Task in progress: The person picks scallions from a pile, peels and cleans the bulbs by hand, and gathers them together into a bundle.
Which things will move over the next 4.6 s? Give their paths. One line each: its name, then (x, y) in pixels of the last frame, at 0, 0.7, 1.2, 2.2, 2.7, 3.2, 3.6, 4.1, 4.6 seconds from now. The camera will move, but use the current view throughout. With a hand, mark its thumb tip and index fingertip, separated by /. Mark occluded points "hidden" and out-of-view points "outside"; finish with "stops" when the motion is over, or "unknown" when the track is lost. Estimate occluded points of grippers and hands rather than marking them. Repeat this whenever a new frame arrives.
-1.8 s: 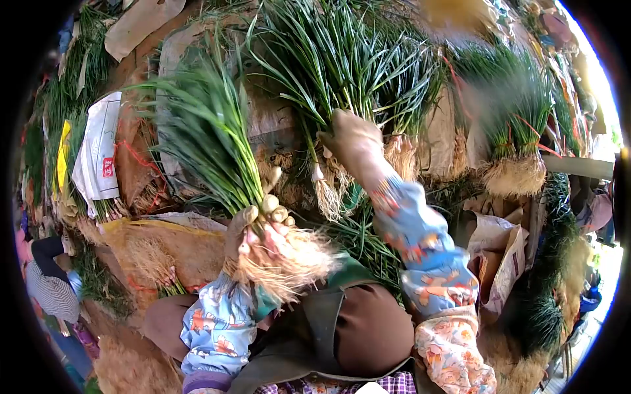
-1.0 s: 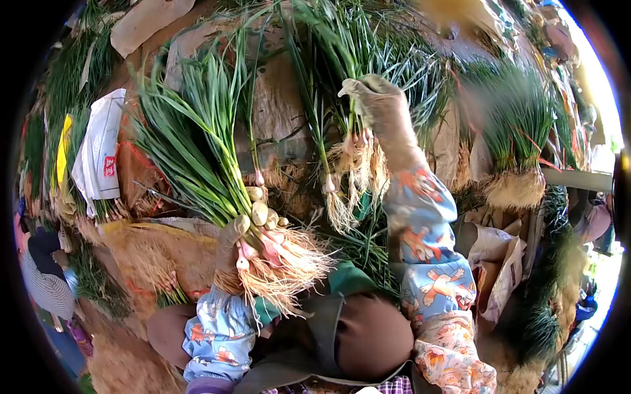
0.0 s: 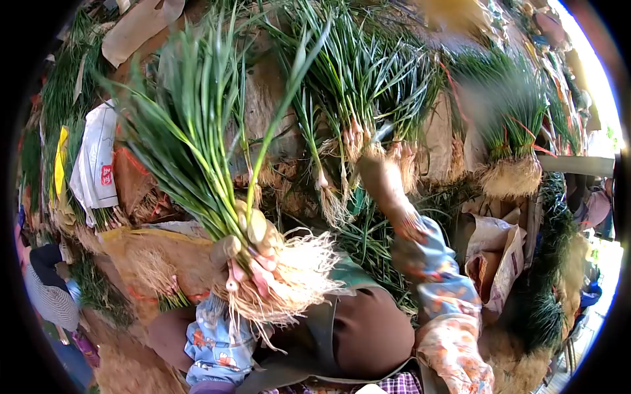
bundle of scallions: (219, 197) (265, 194) (237, 199) (273, 197) (267, 197) (270, 203) (280, 205) (249, 206) (240, 183)
left hand: (238, 239)/(255, 207) (292, 226)/(300, 208) (252, 241)/(272, 220) (296, 224)/(305, 215) (286, 228)/(300, 210) (290, 228)/(304, 212) (299, 231)/(310, 216) (262, 233)/(282, 204) (260, 211)/(269, 184)
right hand: (346, 181)/(349, 180) (346, 148)/(344, 143) (359, 195)/(359, 194) (305, 181)/(316, 189) (311, 186)/(312, 180) (409, 244)/(409, 243) (311, 180)/(304, 186) (380, 236)/(379, 230) (390, 224)/(391, 222)

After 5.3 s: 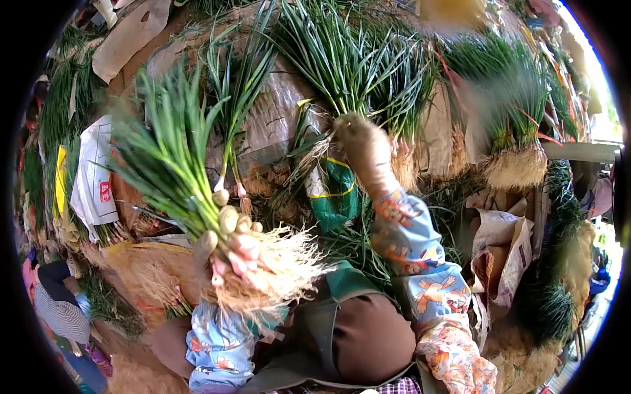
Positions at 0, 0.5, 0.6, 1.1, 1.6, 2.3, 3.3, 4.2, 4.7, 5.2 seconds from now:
bundle of scallions: (195, 202) (235, 194) (253, 207) (247, 214) hidden hidden hidden (266, 204) (253, 211) (256, 197)
scallion with pink bulb: hidden hidden hidden hidden (336, 97) (262, 137) stops
single scallion: hidden (337, 127) (312, 160) (284, 179) hidden hidden hidden hidden hidden hidden
single scallion: hidden hidden hidden hidden hidden hidden hidden (316, 161) (291, 181) hidden
left hand: (209, 237)/(221, 194) (271, 232)/(281, 209) (288, 237)/(294, 218) (268, 250)/(280, 230) unknown
right hand: (338, 127)/(339, 123) (334, 132)/(331, 129) (303, 179)/(302, 180) (307, 163)/(316, 166) (338, 116)/(349, 119) (319, 124)/(332, 127) (314, 119)/(321, 118) (311, 171)/(313, 174) (359, 158)/(360, 162) (306, 192)/(314, 188)

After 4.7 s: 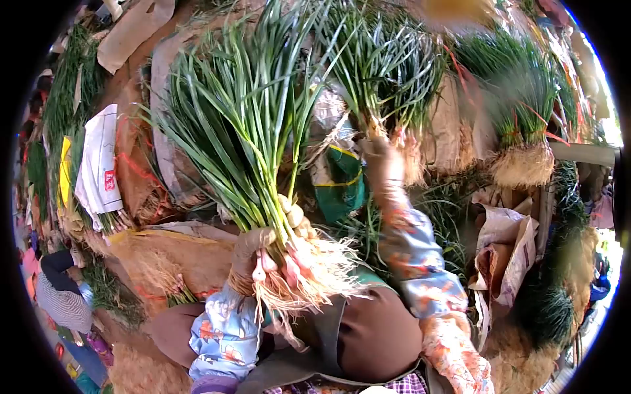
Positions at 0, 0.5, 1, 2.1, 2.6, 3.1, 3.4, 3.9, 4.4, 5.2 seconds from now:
bundle of scallions: (256, 197) (260, 183) (253, 183) (256, 187) (255, 187) (266, 186) (195, 203) (262, 180) (266, 193) (256, 194)
single scallion: hidden hidden hidden hidden (372, 125) (303, 152) hidden hidden hidden hidden
single scallion: hidden hidden hidden hidden hidden hidden hidden (348, 106) (306, 159) hidden
left hand: (267, 237)/(287, 205) (266, 228)/(285, 203) (274, 226)/(290, 185) (267, 237)/(295, 190) (277, 220)/(292, 189) (288, 225)/(301, 206) (234, 263)/(261, 214) (293, 218)/(304, 195) (285, 229)/(299, 210) (261, 238)/(279, 213)
right hand: (366, 147)/(366, 151) (311, 180)/(319, 177) (365, 98)/(368, 99) (356, 126)/(365, 129) (365, 137)/(362, 140) (309, 166)/(313, 166) (368, 183)/(368, 180) (339, 133)/(340, 139) (337, 159)/(341, 164) (352, 168)/(357, 173)

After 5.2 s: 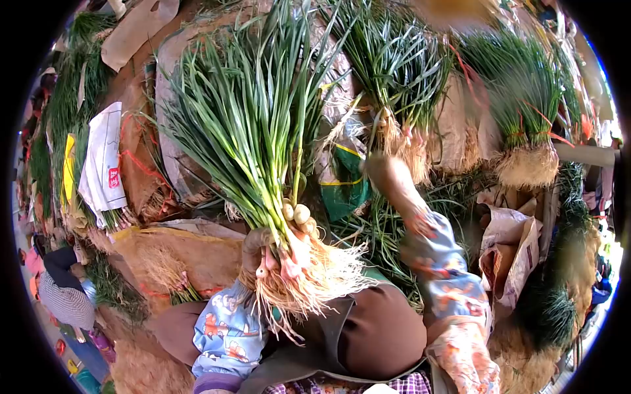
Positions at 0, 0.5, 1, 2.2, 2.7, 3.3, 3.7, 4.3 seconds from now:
bundle of scallions: (264, 192) (265, 190) (266, 185) (283, 189) (265, 189) (255, 186) (272, 181) (261, 185)
left hand: (268, 236)/(287, 211) (267, 235)/(293, 206) (266, 240)/(293, 204) (306, 225)/(315, 209) (265, 234)/(294, 211) (258, 244)/(286, 215) (293, 227)/(308, 194) (264, 239)/(290, 210)
right hand: (359, 167)/(364, 172) (300, 190)/(288, 181) (385, 146)/(390, 147) (308, 159)/(310, 164) (314, 168)/(299, 181) (368, 202)/(370, 199) (362, 92)/(363, 101) (346, 214)/(350, 213)

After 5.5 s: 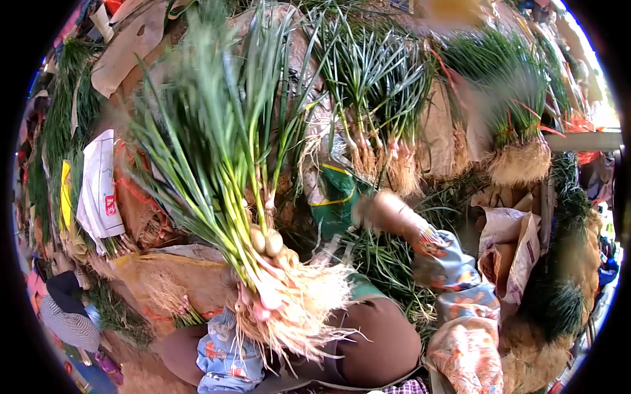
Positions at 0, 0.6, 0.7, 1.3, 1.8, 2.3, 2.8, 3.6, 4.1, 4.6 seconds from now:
bundle of scallions: (229, 225) (276, 207) (272, 208) (247, 206) (271, 209) (240, 213) (277, 214) (264, 219) (255, 214) (226, 227)
single scallion: hidden hidden hidden hidden hidden (358, 99) (361, 141) (296, 189) hidden hidden
left hand: (250, 264)/(275, 231) (292, 245)/(307, 225) (289, 245)/(306, 226) (254, 250)/(281, 201) (294, 252)/(308, 230) (262, 256)/(281, 211) (299, 250)/(309, 220) (262, 267)/(292, 249) (252, 250)/(285, 233) (232, 270)/(260, 235)
right hand: (363, 198)/(366, 201) (305, 182)/(309, 186) (307, 189)/(313, 190) (357, 98)/(360, 106) (321, 175)/(326, 179) (351, 108)/(364, 113) (356, 148)/(350, 157) (352, 167)/(353, 174) (290, 181)/(299, 183) (377, 174)/(382, 178)

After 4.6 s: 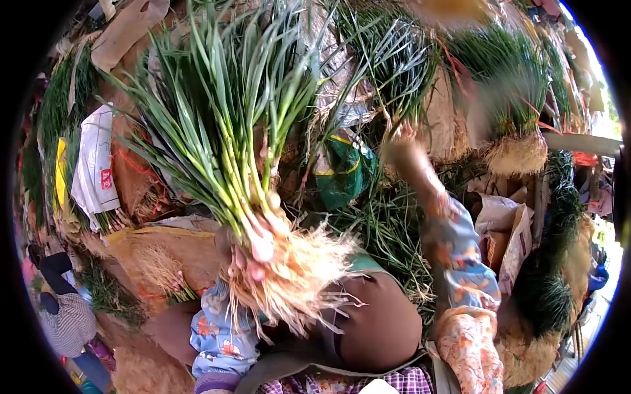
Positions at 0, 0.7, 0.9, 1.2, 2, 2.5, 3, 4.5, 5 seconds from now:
bundle of scallions: (235, 187) (269, 182) (250, 175) (273, 173) (265, 168) (294, 169) (280, 173) (290, 159) (294, 163)
single scallion: hidden hidden hidden hidden hidden hidden hidden (407, 98) (393, 118)
left hand: (238, 232)/(268, 197) (278, 226)/(301, 211) (254, 225)/(281, 187) (276, 213)/(301, 177) (273, 211)/(302, 200) (308, 206)/(323, 201) (289, 188)/(311, 182) (307, 202)/(320, 193) (310, 206)/(323, 196)
right hand: (381, 148)/(385, 154) (375, 158)/(370, 162) (397, 232)/(399, 233) (379, 123)/(391, 128) (367, 183)/(369, 178) (324, 159)/(322, 159) (370, 163)/(370, 166) (350, 143)/(352, 138) (378, 128)/(373, 137)

